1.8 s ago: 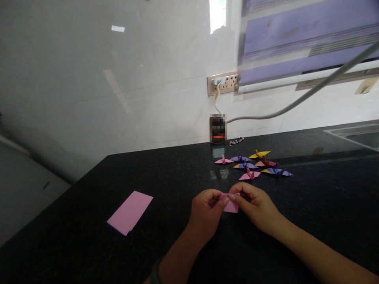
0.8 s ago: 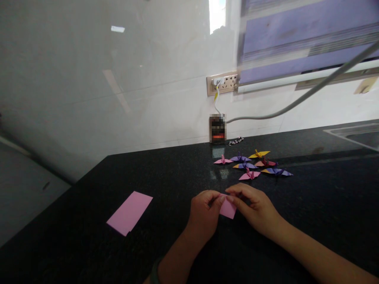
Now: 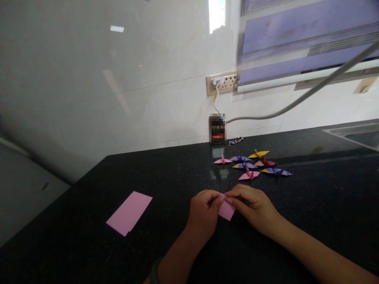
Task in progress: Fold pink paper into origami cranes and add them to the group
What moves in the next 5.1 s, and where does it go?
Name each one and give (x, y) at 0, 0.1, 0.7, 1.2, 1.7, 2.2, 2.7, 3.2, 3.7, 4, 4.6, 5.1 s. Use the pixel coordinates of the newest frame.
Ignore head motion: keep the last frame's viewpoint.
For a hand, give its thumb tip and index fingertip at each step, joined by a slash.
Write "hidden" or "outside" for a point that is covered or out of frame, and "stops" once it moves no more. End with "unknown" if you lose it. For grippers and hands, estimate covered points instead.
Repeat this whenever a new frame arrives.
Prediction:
pink folded origami paper: (226, 209) (226, 210) (226, 213) (235, 204) (228, 200) (231, 200) (233, 199) (233, 202) (228, 211) (228, 200) (221, 203) (219, 206)
left hand: (223, 197)/(225, 199) (223, 197)/(225, 199) (222, 198)/(224, 203) (226, 201)/(228, 207) (222, 197)/(223, 209) (223, 197)/(223, 209) (219, 190)/(223, 185) (223, 198)/(225, 189) (226, 201)/(227, 201) (224, 197)/(226, 200) (219, 195)/(221, 196) (217, 194)/(221, 196)
right hand: (230, 199)/(224, 200) (230, 199)/(224, 200) (229, 200)/(225, 203) (234, 189)/(234, 195) (230, 193)/(233, 202) (230, 193)/(235, 205) (233, 187)/(235, 200) (232, 187)/(234, 201) (228, 202)/(227, 202) (230, 191)/(230, 199) (228, 198)/(223, 189) (233, 199)/(222, 190)

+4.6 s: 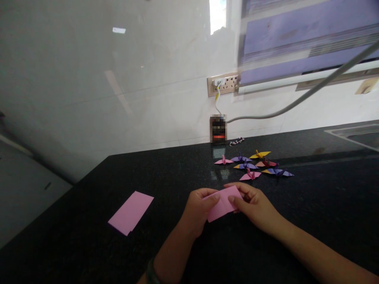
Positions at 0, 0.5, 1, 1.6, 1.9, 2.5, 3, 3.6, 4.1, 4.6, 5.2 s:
pink folded origami paper: (223, 204) (220, 206) (215, 206) stops
left hand: (220, 195)/(223, 196) (218, 194)/(222, 196) (215, 193)/(221, 194) (216, 192)/(220, 194) (216, 193)/(220, 193) (216, 193)/(219, 192) (216, 193)/(219, 193) (214, 189)/(220, 193) (219, 194)/(218, 196) (212, 186)/(220, 197) (216, 196)/(218, 201)
right hand: (229, 198)/(224, 189) (234, 199)/(223, 190) (232, 211)/(218, 198) (231, 209)/(218, 199) (231, 209)/(218, 200) (231, 208)/(219, 201) (232, 208)/(220, 202) (231, 207)/(220, 202) (229, 209)/(220, 205) (231, 209)/(219, 204) (229, 214)/(221, 209)

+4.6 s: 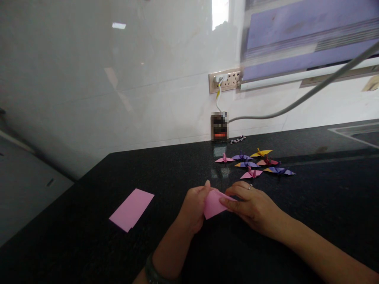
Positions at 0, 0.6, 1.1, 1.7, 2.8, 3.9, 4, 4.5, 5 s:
pink folded origami paper: (215, 204) (217, 205) (227, 211) (228, 220) (239, 207) (234, 204) (234, 205) (235, 207) (235, 208)
left hand: (213, 184)/(221, 195) (217, 194)/(218, 198) (226, 201)/(228, 205) (228, 207)/(226, 209) (235, 205)/(236, 205) (227, 194)/(230, 204) (226, 194)/(230, 205) (228, 195)/(229, 208) (229, 198)/(228, 207)
right hand: (231, 207)/(220, 202) (230, 212)/(222, 207) (231, 204)/(230, 211) (231, 208)/(233, 214) (236, 186)/(233, 196) (233, 196)/(233, 201) stops

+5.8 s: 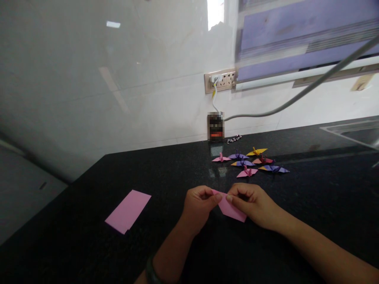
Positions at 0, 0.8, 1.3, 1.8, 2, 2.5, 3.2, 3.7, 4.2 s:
pink folded origami paper: (229, 207) (228, 210) (231, 198) (226, 191) (222, 198) (221, 195) (218, 202) stops
left hand: (223, 196)/(219, 199) (215, 187)/(217, 199) (229, 200)/(228, 205) (219, 188)/(220, 193) (211, 183)/(225, 201) (218, 192)/(221, 191) (215, 190)/(222, 193) stops
right hand: (228, 197)/(231, 205) (228, 199)/(230, 207) (231, 190)/(233, 197) (234, 190)/(232, 195) (235, 199)/(224, 197) (231, 185)/(226, 181) (234, 197)/(220, 191) (233, 203)/(217, 197) (233, 204)/(218, 201)

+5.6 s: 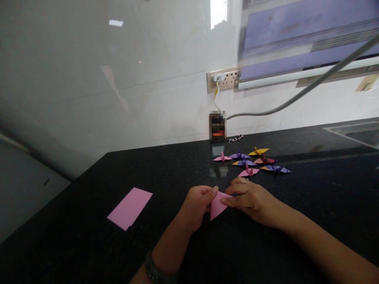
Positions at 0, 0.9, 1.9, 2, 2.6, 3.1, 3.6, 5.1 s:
pink folded origami paper: (218, 204) (217, 203) (223, 207) (223, 207) (227, 210) (215, 196) (225, 209) (227, 186)
left hand: (217, 188)/(221, 197) (217, 191)/(219, 195) (223, 194)/(223, 197) (221, 193)/(224, 198) (225, 197)/(224, 200) (210, 185)/(210, 189) (225, 197)/(224, 198) (224, 195)/(223, 201)
right hand: (232, 204)/(220, 205) (232, 205)/(225, 206) (230, 199)/(231, 204) (230, 199)/(230, 204) (229, 199)/(231, 206) (241, 190)/(241, 197) (225, 206)/(237, 215) (231, 198)/(235, 200)

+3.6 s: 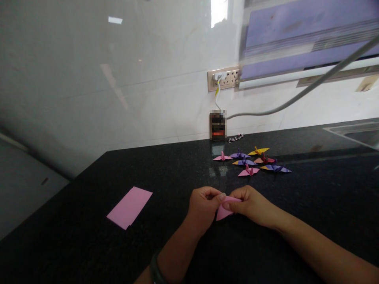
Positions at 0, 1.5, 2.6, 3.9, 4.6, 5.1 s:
pink folded origami paper: (226, 208) (227, 186) (223, 185) (246, 212) (227, 192) (230, 197)
left hand: (226, 196)/(224, 198) (225, 195)/(224, 201) (229, 196)/(230, 203) (237, 214)/(234, 226) (219, 187)/(222, 194) (222, 188)/(225, 198)
right hand: (225, 205)/(238, 214) (232, 198)/(236, 200) (234, 189)/(236, 195) (232, 200)/(242, 206) (235, 188)/(233, 198) (233, 193)/(230, 198)

